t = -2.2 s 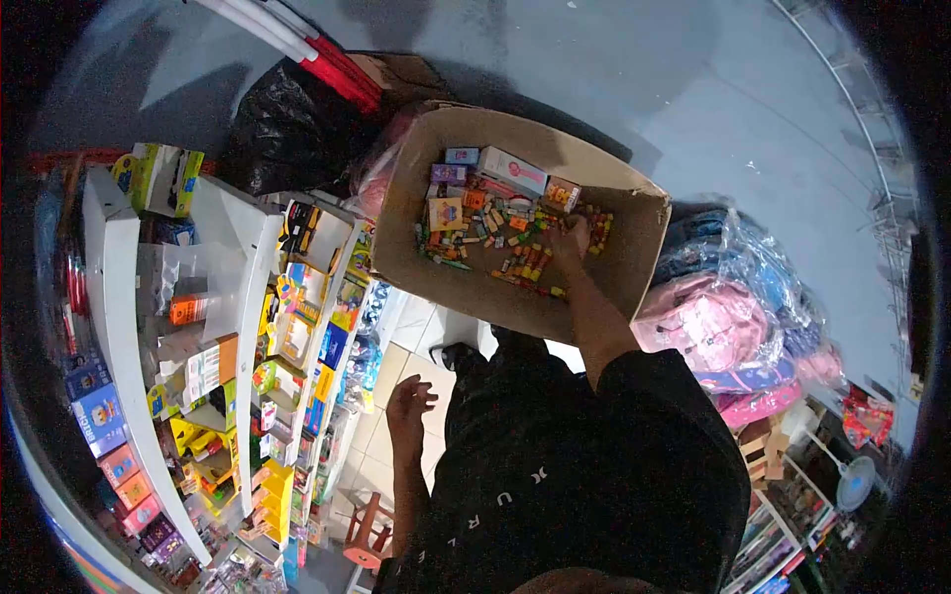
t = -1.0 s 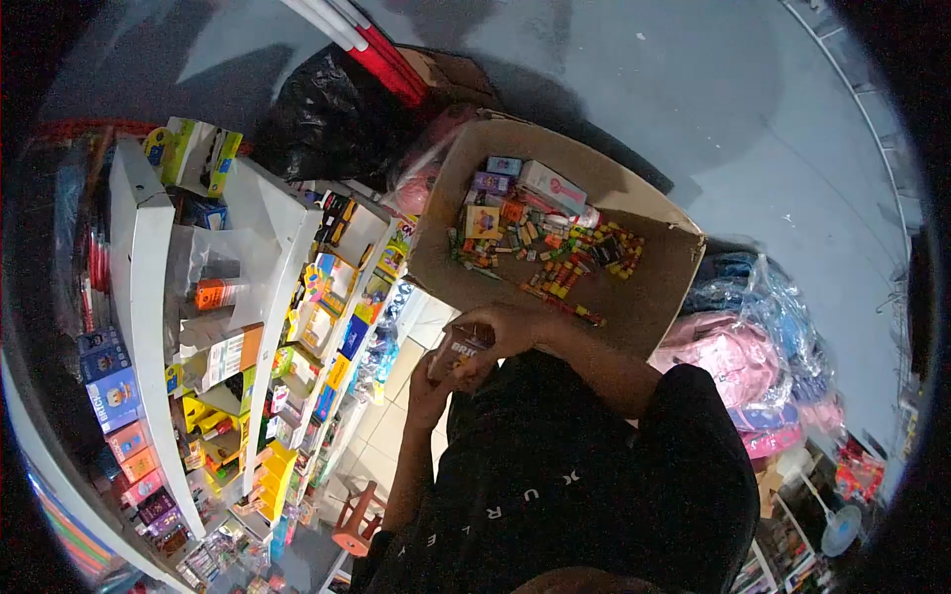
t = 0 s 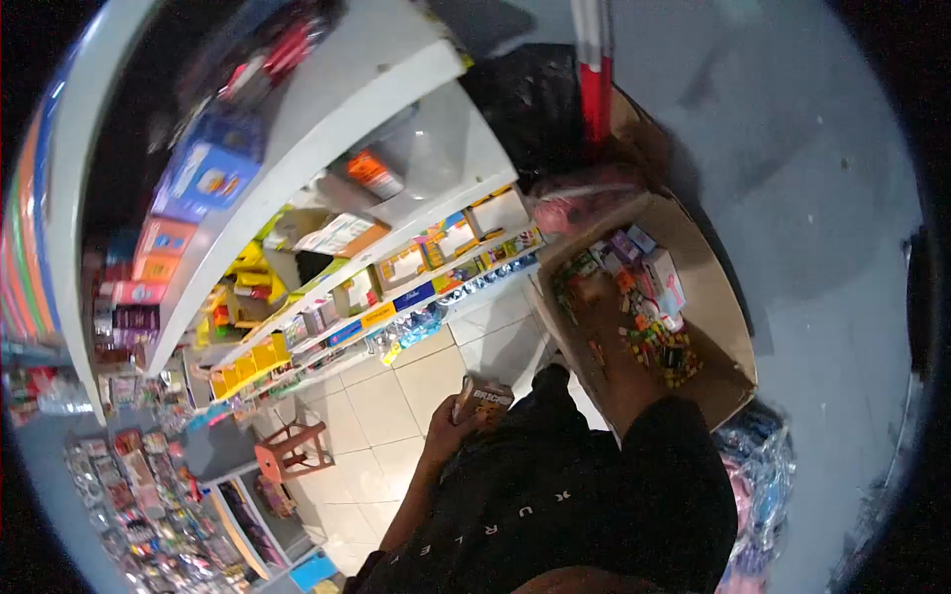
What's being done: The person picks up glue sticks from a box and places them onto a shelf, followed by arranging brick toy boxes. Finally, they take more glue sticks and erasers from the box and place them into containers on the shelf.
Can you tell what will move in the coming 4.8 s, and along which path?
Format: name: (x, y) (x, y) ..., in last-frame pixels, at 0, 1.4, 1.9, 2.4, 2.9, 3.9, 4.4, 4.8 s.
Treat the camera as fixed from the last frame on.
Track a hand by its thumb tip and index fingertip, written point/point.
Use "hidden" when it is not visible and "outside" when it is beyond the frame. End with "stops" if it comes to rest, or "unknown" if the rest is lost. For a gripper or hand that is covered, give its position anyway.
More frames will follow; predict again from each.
brown BRICKS toy box: (484, 402) (376, 405) (343, 394) (349, 385) (347, 389) (156, 303) (165, 266) (163, 265)
yellow BRICKS toy box: hidden (291, 314) (163, 273) (172, 240) (181, 225) stops
left hand: (483, 416)/(473, 402) (356, 430)/(359, 415) (326, 417)/(331, 405) (336, 407)/(337, 395) (337, 410)/(338, 398) (347, 424)/(332, 397) stops
right hand: (583, 302)/(597, 278) (279, 341)/(276, 306) (152, 302)/(133, 275) (156, 266)/(137, 249) (164, 335)/(145, 317) (136, 340)/(122, 326) (148, 297)/(130, 285) (147, 294)/(127, 282)

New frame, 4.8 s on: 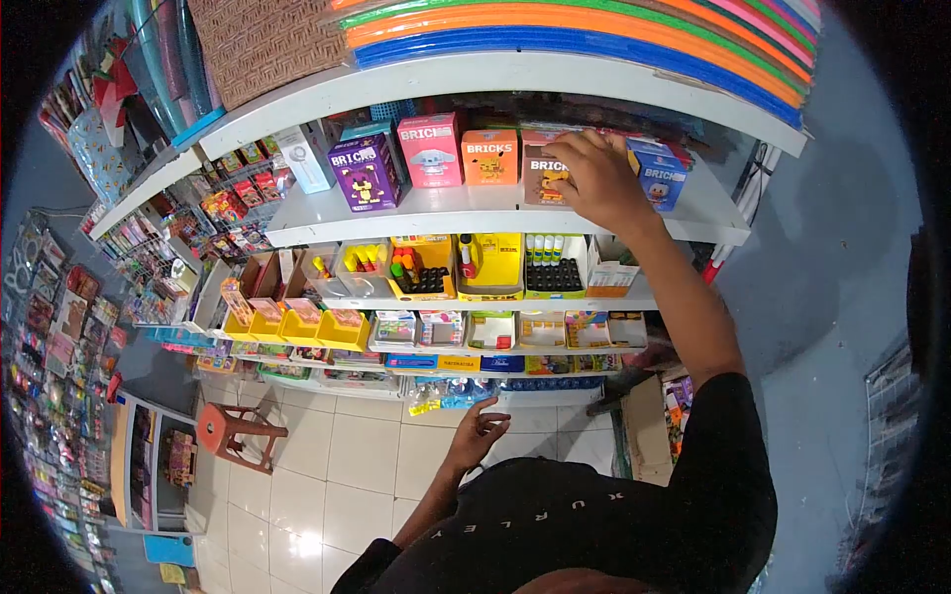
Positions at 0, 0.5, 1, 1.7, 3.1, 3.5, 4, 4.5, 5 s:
small purple BRICKS toy box: hidden hidden hidden (708, 390) (699, 380) (706, 398) (700, 403) (681, 415) (675, 417)
left hand: (506, 428)/(497, 400) (507, 425)/(498, 400) (519, 433)/(519, 412) (560, 431)/(563, 415) (613, 458)/(607, 448) (618, 456)/(612, 446) (659, 431)/(640, 422) (636, 444)/(624, 433) (626, 450)/(616, 441)
right hand: (561, 182)/(551, 152) (529, 389)/(527, 374) (542, 435)/(547, 428) (617, 453)/(621, 447) (679, 397)/(688, 385) (691, 412)/(697, 407) (663, 438)/(658, 429) (678, 434)/(671, 440) (663, 467)/(661, 474)

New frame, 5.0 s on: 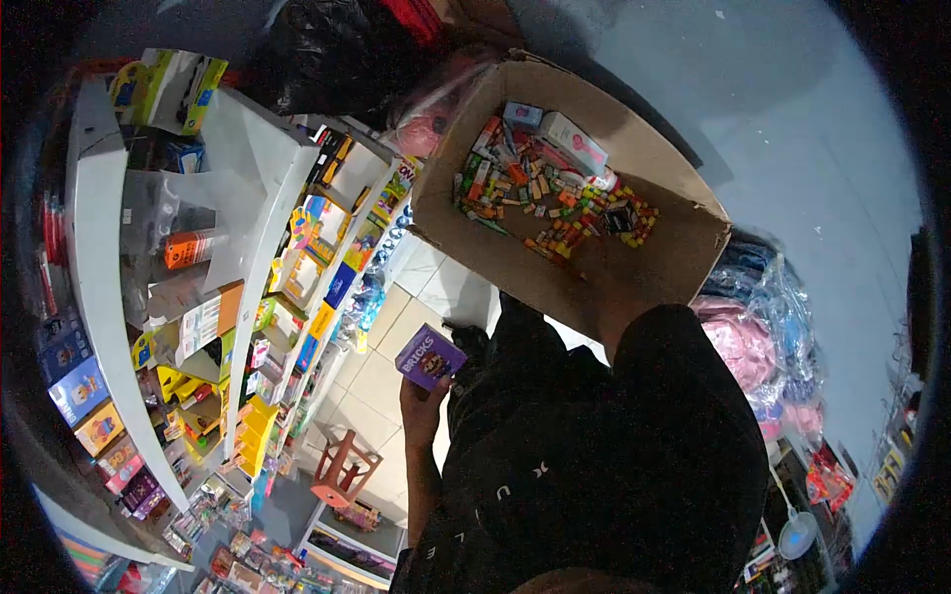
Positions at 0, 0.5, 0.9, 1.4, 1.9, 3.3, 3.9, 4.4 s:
small purple BRICKS toy box: (431, 358) (436, 357) (436, 357) (437, 352) (423, 348) (282, 433) (283, 465) (281, 472)
left hand: (444, 377)/(432, 363) (450, 381)/(436, 366) (453, 381)/(438, 364) (457, 382)/(441, 365) (454, 376)/(436, 359) (294, 430)/(300, 411) (299, 452)/(307, 443) (300, 457)/(307, 448)

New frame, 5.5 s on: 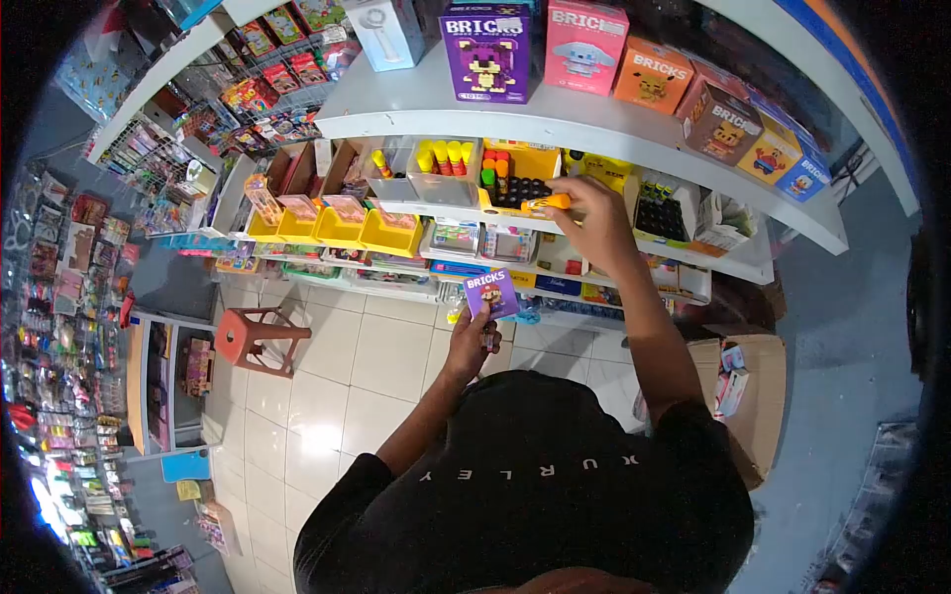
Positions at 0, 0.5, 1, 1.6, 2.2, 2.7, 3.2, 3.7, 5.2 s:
small purple BRICKS toy box: (490, 294) (463, 292) (461, 301) (467, 300) (494, 294) (557, 331) (665, 125) (663, 105) (662, 105)
orange glue stick: (548, 203) (517, 175) stops
left hand: (484, 305)/(491, 307) (453, 304)/(459, 306) (451, 312)/(458, 312) (456, 309)/(463, 311) (480, 306)/(489, 300) (543, 336)/(548, 331) (536, 328)/(547, 320) (511, 315)/(527, 314) (550, 301)/(561, 295)
right hand: (552, 211)/(552, 185) (515, 176)/(515, 157) (514, 170)/(511, 159) (512, 174)/(514, 167) (502, 280)/(503, 257) (575, 333)/(586, 320) (697, 145)/(711, 116) (671, 113)/(680, 91) (561, 341)/(564, 326)

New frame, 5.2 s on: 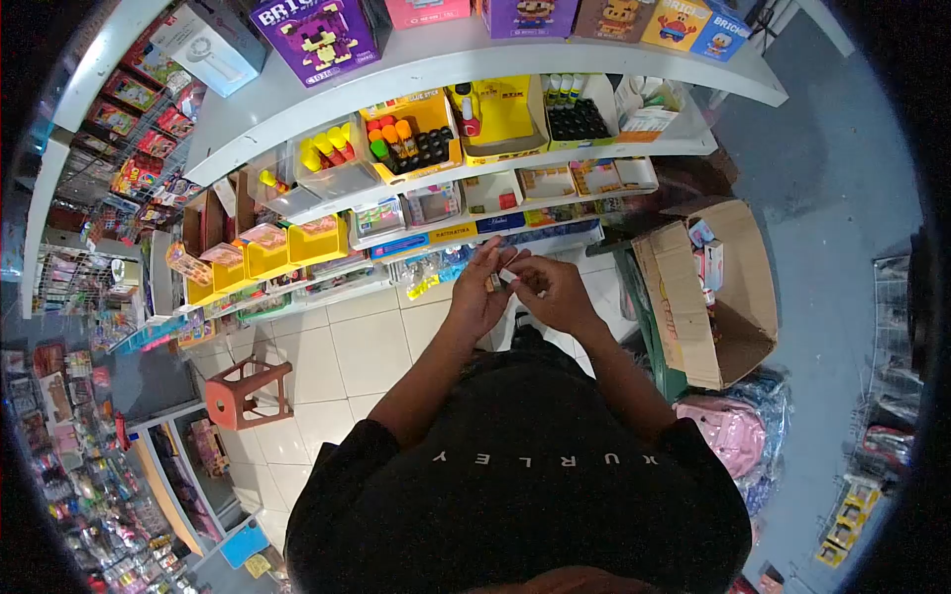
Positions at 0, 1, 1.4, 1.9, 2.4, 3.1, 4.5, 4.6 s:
small pink eraser: (507, 276) (469, 258) (465, 253) hidden hidden hidden hidden hidden
left hand: (490, 249)/(499, 237) (443, 273)/(450, 268) (399, 325)/(404, 318) (389, 352)/(394, 347) (395, 369)/(396, 364) (392, 371)/(397, 363) (430, 291)/(433, 278) (417, 298)/(419, 285)
right hand: (516, 285)/(514, 269) (474, 268)/(470, 252) (467, 258)/(461, 250) (451, 199)/(450, 195) (448, 188)/(451, 179) (453, 193)/(453, 186) (459, 315)/(449, 301) (459, 315)/(449, 302)

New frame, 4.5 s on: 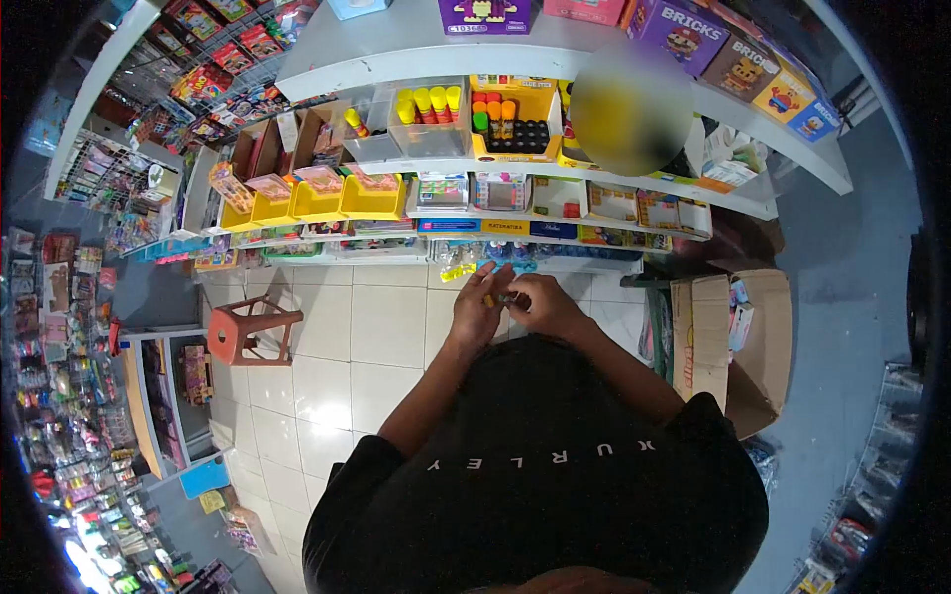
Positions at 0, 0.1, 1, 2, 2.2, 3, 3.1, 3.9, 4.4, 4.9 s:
small orange and pink erasers: (489, 301) (476, 302) hidden (408, 305) (417, 283) (549, 309) (572, 308) (666, 236) hidden hidden
left hand: (488, 276)/(493, 263) (472, 279)/(476, 267) (402, 342)/(401, 335) (376, 287)/(401, 264) (378, 262)/(413, 238) (532, 269)/(541, 262) (537, 268)/(543, 261) (586, 302)/(581, 296) (570, 302)/(563, 297) (571, 296)/(564, 292)
right hand: (512, 307)/(507, 291) (510, 306)/(504, 291) (501, 186)/(497, 173) (486, 218)/(488, 217) (483, 252)/(487, 249) (549, 321)/(552, 309) (567, 321)/(569, 310) (665, 238)/(666, 237) (673, 197)/(675, 191) (666, 202)/(670, 194)

